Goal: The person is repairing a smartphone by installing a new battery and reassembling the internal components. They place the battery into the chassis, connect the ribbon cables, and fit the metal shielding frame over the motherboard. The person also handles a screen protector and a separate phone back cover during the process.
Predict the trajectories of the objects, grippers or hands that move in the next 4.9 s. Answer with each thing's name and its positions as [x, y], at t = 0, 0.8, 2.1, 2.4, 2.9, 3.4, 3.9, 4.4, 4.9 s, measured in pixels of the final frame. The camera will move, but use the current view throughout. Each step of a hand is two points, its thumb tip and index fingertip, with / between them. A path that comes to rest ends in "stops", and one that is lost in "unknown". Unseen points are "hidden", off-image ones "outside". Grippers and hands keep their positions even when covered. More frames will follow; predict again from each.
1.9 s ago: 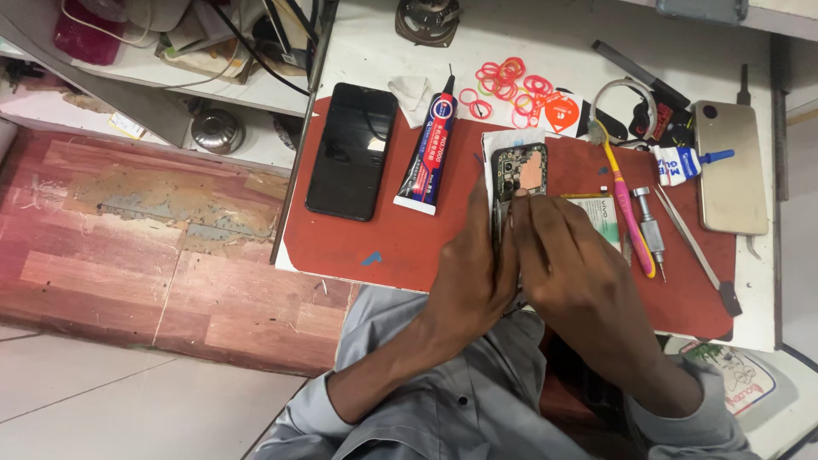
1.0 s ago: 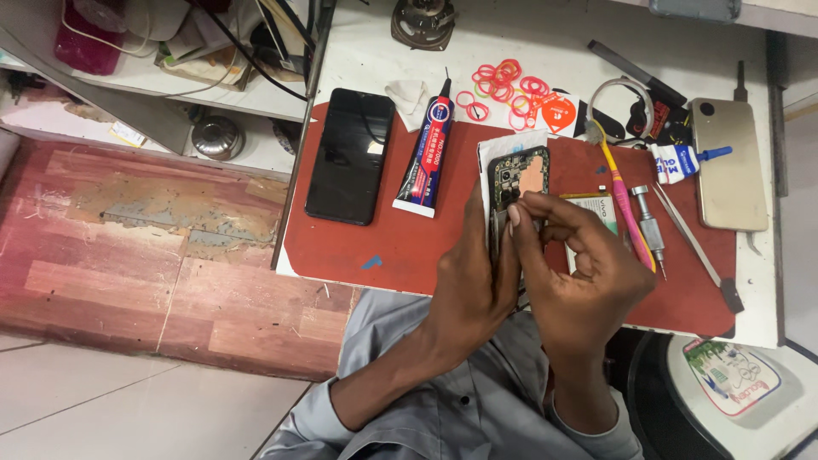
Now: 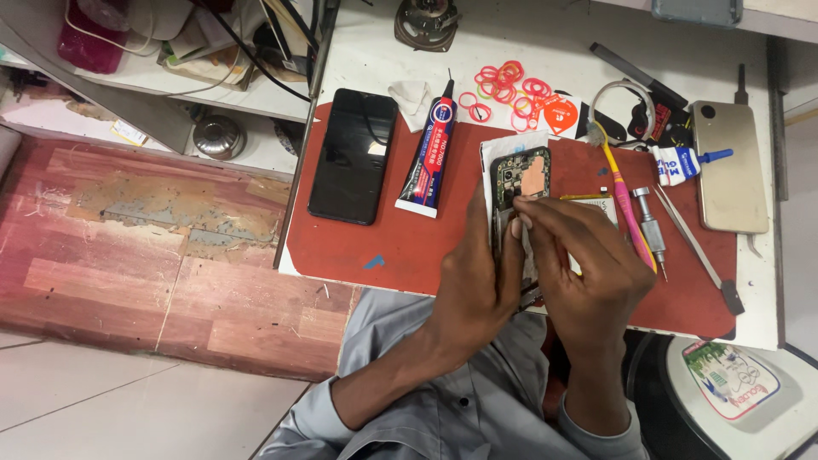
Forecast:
open smartphone chassis: [521, 225] [522, 226] [523, 225] [529, 226] [517, 235] [520, 251] [523, 252] [524, 251] [511, 228]
white Bhaiwad packet: [515, 216] [515, 215] [517, 216] [524, 217] [512, 225] [518, 237] [520, 238] [522, 239] [506, 220]
left hand: [515, 229]/[489, 177] [515, 230]/[489, 179] [517, 230]/[489, 177] [517, 232]/[496, 180] [509, 225]/[501, 188] [510, 241]/[519, 195] [514, 249]/[513, 191] [514, 253]/[507, 191] [496, 222]/[487, 173]
right hand: [530, 216]/[531, 199] [531, 225]/[531, 204] [541, 253]/[523, 201] [544, 241]/[532, 203] [525, 222]/[573, 141] [520, 235]/[565, 133] [517, 237]/[572, 131] [517, 236]/[566, 131] [541, 232]/[601, 144]

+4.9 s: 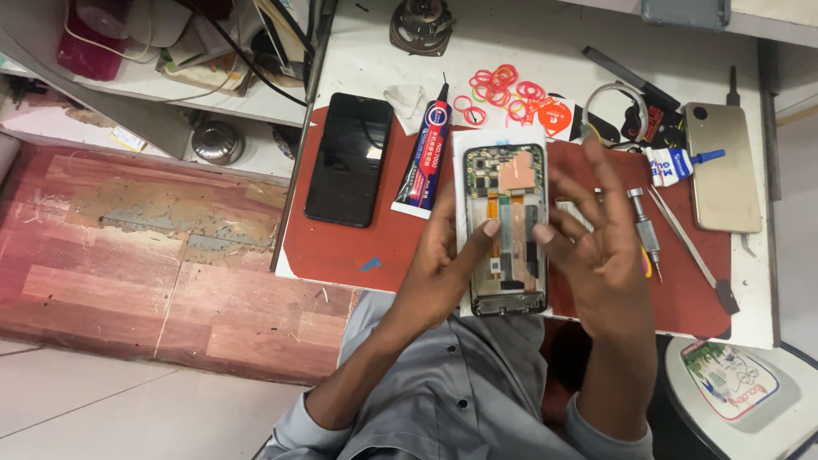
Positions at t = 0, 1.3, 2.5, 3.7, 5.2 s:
open smartphone chassis: [506, 230] [498, 214] [492, 210] [519, 212] [524, 213]
white Bhaiwad packet: [501, 222] [485, 205] [483, 201] [521, 195] [537, 194]
left hand: [491, 224]/[482, 176] [497, 235]/[458, 197] [492, 209]/[399, 139] [541, 244]/[539, 218] [513, 234]/[494, 218]
right hand: [536, 234]/[594, 146] [518, 236]/[537, 217] [541, 241]/[540, 201] [557, 245]/[568, 212] [553, 242]/[553, 208]

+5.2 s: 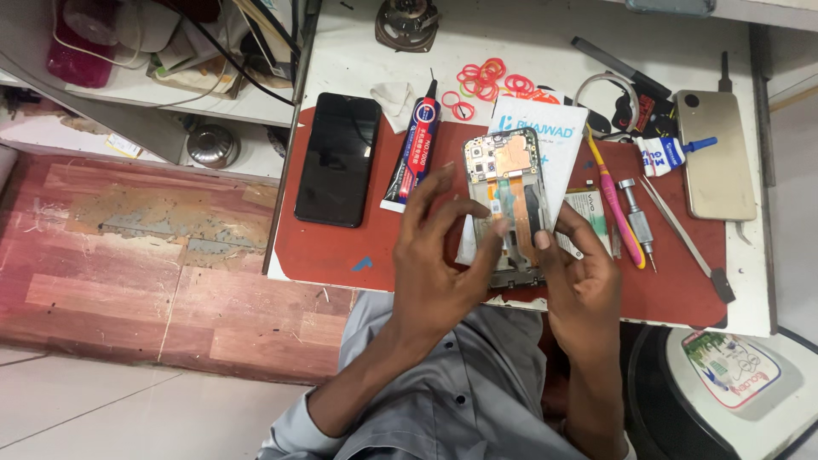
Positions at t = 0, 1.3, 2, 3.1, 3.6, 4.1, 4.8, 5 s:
open smartphone chassis: [510, 208] [519, 218] [514, 220] [517, 219] [505, 224] [505, 230] [508, 225] [509, 224]
white Bhaiwad packet: [524, 189] [530, 200] [525, 202] [526, 205] [524, 201] [523, 205] [529, 200] [533, 195]
left hand: [498, 229]/[479, 214] [497, 232]/[503, 214] [492, 228]/[509, 196] [353, 253]/[361, 232] [508, 225]/[456, 146] [492, 218]/[433, 143] [481, 216]/[447, 150] [475, 211]/[473, 162]
right hand: [540, 236]/[542, 202] [529, 239]/[532, 207] [520, 242]/[526, 205] [526, 236]/[531, 206] [513, 246]/[531, 202] [513, 238]/[543, 187] [510, 222]/[550, 169] [503, 225]/[570, 165]

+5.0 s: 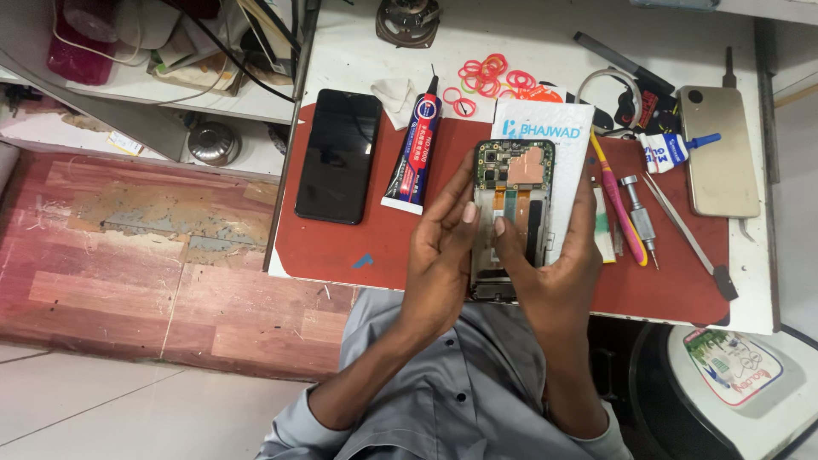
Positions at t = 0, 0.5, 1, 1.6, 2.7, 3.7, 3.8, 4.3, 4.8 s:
open smartphone chassis: [509, 221] [503, 222] [498, 222] [495, 219] [542, 202] [541, 208] [540, 207] [532, 215] [519, 223]
white Bhaiwad packet: [533, 192] [526, 191] [517, 194] [514, 189] [580, 176] [585, 180] [585, 180] [578, 187] [553, 189]
small blue tape tab: [511, 194] [503, 194] [497, 194] [492, 192] [545, 178] [545, 182] [544, 181] [532, 195] [517, 202]
left hand: [475, 208]/[472, 158] [469, 206]/[467, 159] [482, 217]/[462, 158] [471, 208]/[457, 159] [491, 244]/[478, 245] [509, 240]/[493, 196] [504, 236]/[493, 201] [504, 217]/[481, 216] [523, 216]/[475, 218]
right hand: [503, 222]/[571, 161] [480, 232]/[569, 152] [485, 244]/[567, 159] [470, 248]/[573, 158] [527, 220]/[628, 168] [531, 227]/[632, 174] [530, 225]/[631, 171] [522, 238]/[631, 183] [515, 248]/[610, 176]

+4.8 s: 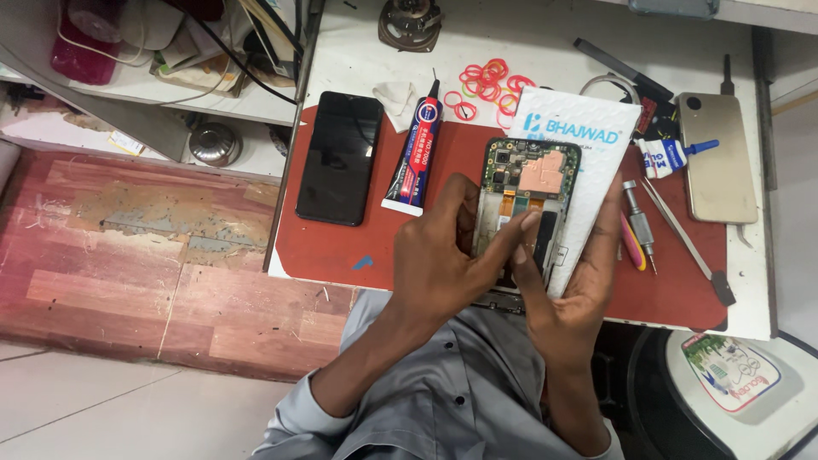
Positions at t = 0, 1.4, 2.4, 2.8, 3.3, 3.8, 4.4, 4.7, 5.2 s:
open smartphone chassis: [523, 224] [514, 230] [520, 231] [503, 224] stops
white Bhaiwad packet: [557, 190] [518, 220] [520, 219] [502, 216] stops
small blue tape tab: [521, 203] hidden hidden hidden hidden hidden [437, 242] stops
left hand: [527, 217]/[479, 218] [496, 221]/[476, 172] [442, 190]/[421, 161] [374, 210]/[353, 237] [340, 234]/[339, 213] [457, 243]/[457, 237] [197, 250]/[181, 227] [220, 231]/[215, 244] [290, 232]/[293, 205]
right hand: [519, 248]/[614, 178] [530, 244]/[555, 192] [543, 238]/[556, 196] [520, 219]/[532, 175] [518, 207]/[535, 176] [521, 208]/[540, 176] [517, 214]/[541, 178] [555, 215]/[581, 189] [551, 240]/[623, 197]

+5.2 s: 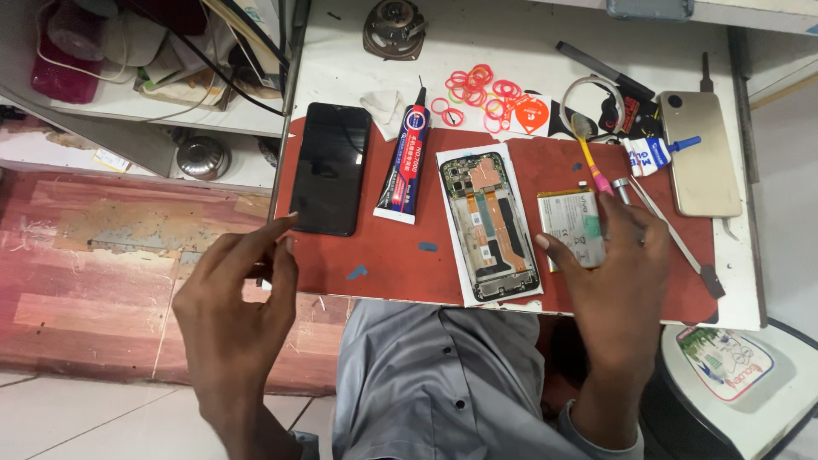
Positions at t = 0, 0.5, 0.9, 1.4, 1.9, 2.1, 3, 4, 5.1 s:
white phone battery with green tab: [571, 229] [585, 220] [506, 228] [491, 232] stops
left hand: [283, 243]/[285, 216] [420, 277]/[439, 252] [449, 266]/[455, 245] [459, 265]/[446, 232] [459, 263]/[452, 228] [458, 264]/[452, 231] [519, 277]/[523, 238] [516, 267]/[512, 236] [475, 264]/[461, 224]
right hand: [542, 241]/[609, 196] [596, 216]/[610, 188] [514, 212]/[529, 178] [498, 218]/[515, 183] [495, 213]/[513, 196] [494, 215]/[510, 196] [531, 250]/[516, 204] [525, 229]/[527, 201] [522, 235]/[509, 207]

